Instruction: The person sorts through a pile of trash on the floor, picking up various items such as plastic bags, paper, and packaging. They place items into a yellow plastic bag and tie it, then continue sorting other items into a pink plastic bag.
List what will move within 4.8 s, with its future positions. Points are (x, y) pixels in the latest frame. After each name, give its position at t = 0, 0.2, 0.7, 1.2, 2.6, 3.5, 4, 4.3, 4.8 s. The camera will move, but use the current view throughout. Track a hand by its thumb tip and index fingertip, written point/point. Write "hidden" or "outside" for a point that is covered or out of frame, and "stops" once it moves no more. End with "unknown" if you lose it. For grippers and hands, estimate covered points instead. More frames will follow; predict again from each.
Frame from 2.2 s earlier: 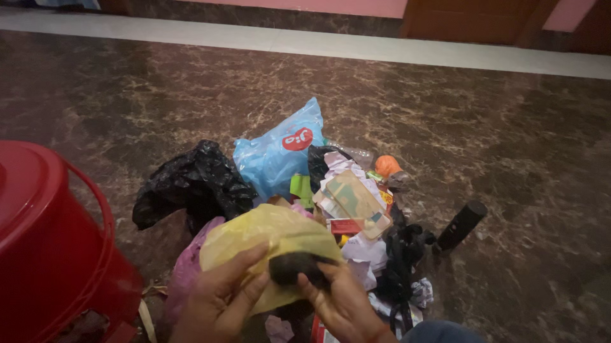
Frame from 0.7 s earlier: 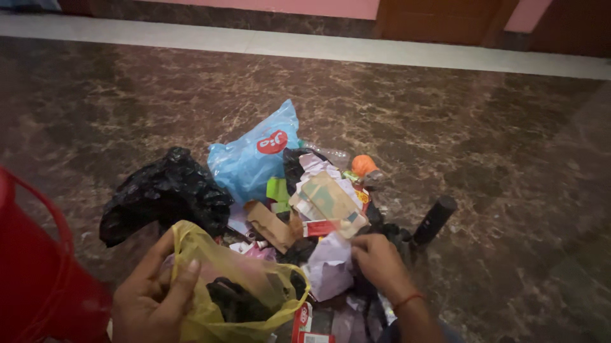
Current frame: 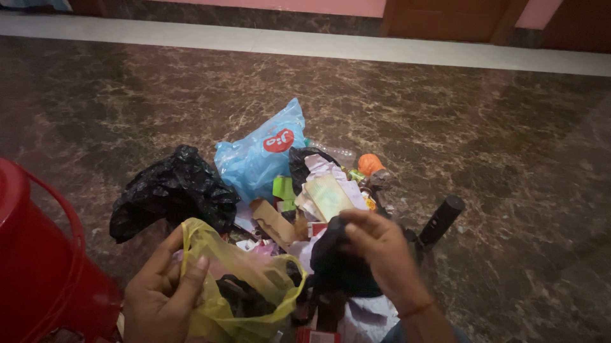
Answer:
yellow plastic bag: (241, 284) (243, 284) (245, 285) (247, 284) (259, 337) (232, 311) (213, 303) (212, 295) (208, 289)
knotted black bag with loop handles: (342, 262) (349, 290) (351, 311) (347, 295) (249, 270) (272, 263) (247, 315) (225, 303) (220, 298)
left hand: (201, 260)/(191, 227) (199, 263)/(189, 228) (204, 260)/(193, 226) (205, 259)/(196, 226) (240, 284)/(236, 250) (227, 267)/(220, 234) (224, 274)/(220, 227) (184, 254)/(174, 207) (153, 249)/(138, 213)
right hand: (352, 231)/(345, 219) (339, 259)/(332, 242) (333, 299)/(351, 271) (344, 267)/(345, 238) (263, 290)/(268, 234) (284, 275)/(282, 244) (254, 331)/(240, 307) (243, 342)/(228, 311) (241, 327)/(238, 316)

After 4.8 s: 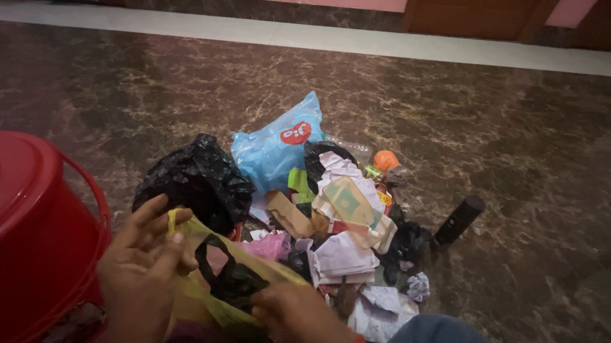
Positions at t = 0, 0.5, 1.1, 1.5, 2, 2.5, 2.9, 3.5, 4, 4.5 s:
yellow plastic bag: (229, 276) (229, 282) (231, 287) (234, 291) (240, 300) (256, 309) (258, 316) (250, 307) (244, 302) (243, 305)
knotted black bag with loop handles: (239, 286) (235, 296) (238, 302) (237, 306) (238, 310) (248, 319) (246, 321) (244, 316) (239, 316) (239, 317)
small stuffed black plastic bag: (298, 262) (298, 262) (298, 261) (299, 281) (293, 255) (268, 256) (254, 260) (268, 257) (283, 256) (298, 252)
left hand: (178, 234)/(164, 199) (166, 234)/(150, 207) (179, 235)/(171, 208) (187, 239)/(180, 213) (203, 240)/(205, 219) (249, 256)/(249, 241) (241, 258)/(242, 242) (235, 250)/(237, 246) (222, 241)/(223, 236) (222, 240)/(227, 235)
right hand: (258, 315)/(255, 304) (299, 276)/(296, 268) (293, 286)/(296, 284) (300, 297)/(310, 267) (308, 251)/(306, 240) (308, 254)/(296, 252) (293, 275)/(277, 254) (287, 278)/(284, 252) (300, 256)/(300, 248) (307, 263)/(315, 250)

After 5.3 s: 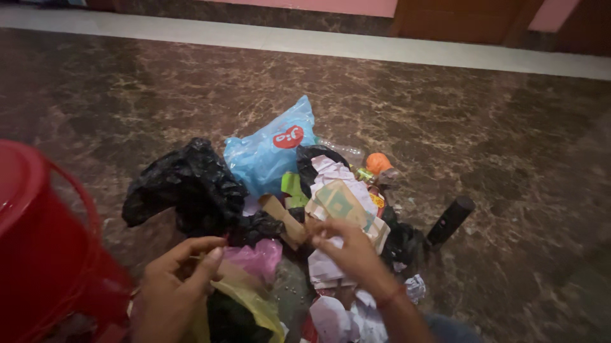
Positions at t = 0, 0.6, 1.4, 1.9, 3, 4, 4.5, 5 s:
yellow plastic bag: (241, 307) (240, 302) (248, 296) (250, 299) (254, 319) (255, 315) (256, 320) (216, 309)
lumpy black plastic bag: hidden (392, 223) (392, 212) (391, 196) (268, 249) (270, 246) (271, 257) (239, 300)
translucent beige plastic packaging: (347, 210) (311, 252) (310, 261) stops
left hand: (218, 250)/(222, 245) (212, 254)/(214, 247) (218, 256)/(219, 249) (226, 254)/(227, 248) (246, 269)/(241, 248) (239, 264)/(244, 262) (216, 245)/(224, 245) (203, 249)/(213, 232)
right hand: (315, 243)/(313, 233) (323, 247)/(327, 231) (377, 229)/(376, 220) (408, 188)/(405, 172) (266, 265)/(265, 235) (273, 257)/(269, 244) (269, 277)/(266, 251) (236, 317)/(229, 271)

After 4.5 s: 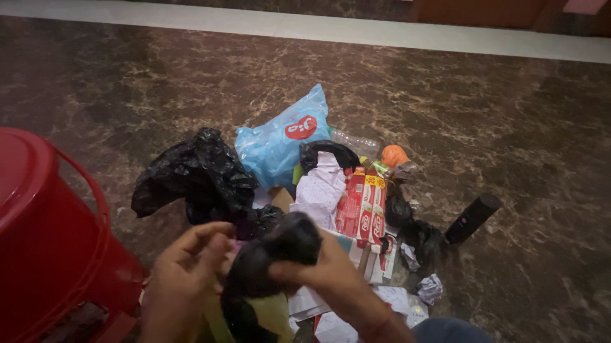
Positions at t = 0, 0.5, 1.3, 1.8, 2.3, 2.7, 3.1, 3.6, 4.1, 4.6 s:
yellow plastic bag: (260, 314) (220, 302) (228, 288) (233, 288) (260, 290) (264, 288) (261, 292) (264, 292) (264, 295) (252, 303)
lumpy black plastic bag: (274, 252) (241, 295) (237, 307) (242, 309) (255, 297) (259, 298) (256, 300) (256, 299) (258, 302) hidden
knotted black bag with long tail: (423, 242) (423, 242) (423, 242) (423, 242) (418, 246) (410, 246) (407, 243) (411, 214) (392, 240) (276, 319)
left hand: (221, 238)/(229, 237) (207, 242)/(217, 225) (228, 254)/(233, 237) (242, 266)/(244, 245) (239, 254)/(236, 242) (241, 254)/(240, 240) (240, 255)/(241, 243) (243, 256)/(245, 245) (246, 264)/(247, 245) (273, 286)/(278, 258)
right hand: (273, 272)/(270, 245) (239, 311)/(233, 264) (252, 311)/(235, 264) (252, 331)/(230, 284) (405, 229)/(411, 218) (398, 224)/(401, 232) (395, 224)/(402, 226) (431, 189)/(427, 186) (400, 175)/(390, 168) (260, 276)/(251, 259)

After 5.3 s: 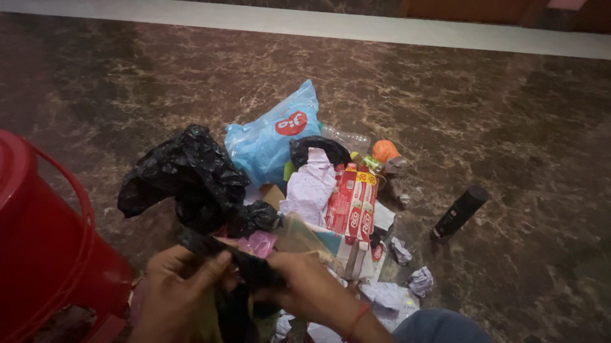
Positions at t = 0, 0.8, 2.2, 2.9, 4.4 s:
yellow plastic bag: (229, 314) (246, 303) (214, 323) (228, 315) (227, 285)
knotted black bag with long tail: (241, 269) (290, 226) (259, 240) (234, 294) (246, 285)
left hand: (225, 258)/(229, 255) (259, 270)/(252, 242) (204, 240)/(207, 231) (201, 244)/(203, 229) (249, 317)/(262, 272)
right hand: (262, 301)/(258, 279) (292, 230)/(283, 231) (241, 282)/(242, 260) (264, 280)/(269, 258) (270, 250)/(264, 253)

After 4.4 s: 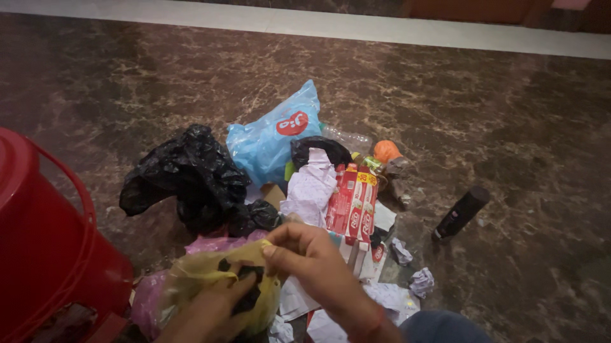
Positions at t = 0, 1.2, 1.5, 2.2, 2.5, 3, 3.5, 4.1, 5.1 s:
yellow plastic bag: (224, 284) (241, 272) (240, 272) (245, 269) (244, 271) (243, 272) (245, 270) (244, 274) (218, 287)
large crumpled black plastic bag: (320, 149) (320, 149) (320, 149) (352, 150) (361, 159) (365, 173) (348, 180) (319, 192) (279, 219)
red toothpaste carton: (353, 203) (323, 199) (335, 197) (341, 206) (336, 223) (280, 234) (285, 230) hidden hidden
crumpled white written paper: (310, 188) (310, 188) (310, 188) (310, 188) (310, 188) (310, 188) (310, 188) (267, 180) (298, 185)
left hand: (247, 316)/(260, 271) (249, 265)/(251, 247) (248, 267)/(248, 243) (250, 259)/(251, 243) (247, 261)/(248, 245) (246, 261)/(248, 246) (251, 261)/(253, 246) (248, 268)/(252, 248) (234, 304)/(226, 281)
right hand: (267, 249)/(261, 252) (312, 257)/(307, 233) (356, 221)/(354, 212) (383, 200)/(384, 193) (374, 202)/(372, 195) (321, 227)/(321, 214) (338, 215)/(345, 195) (296, 251)/(291, 235) (277, 299)/(266, 262)

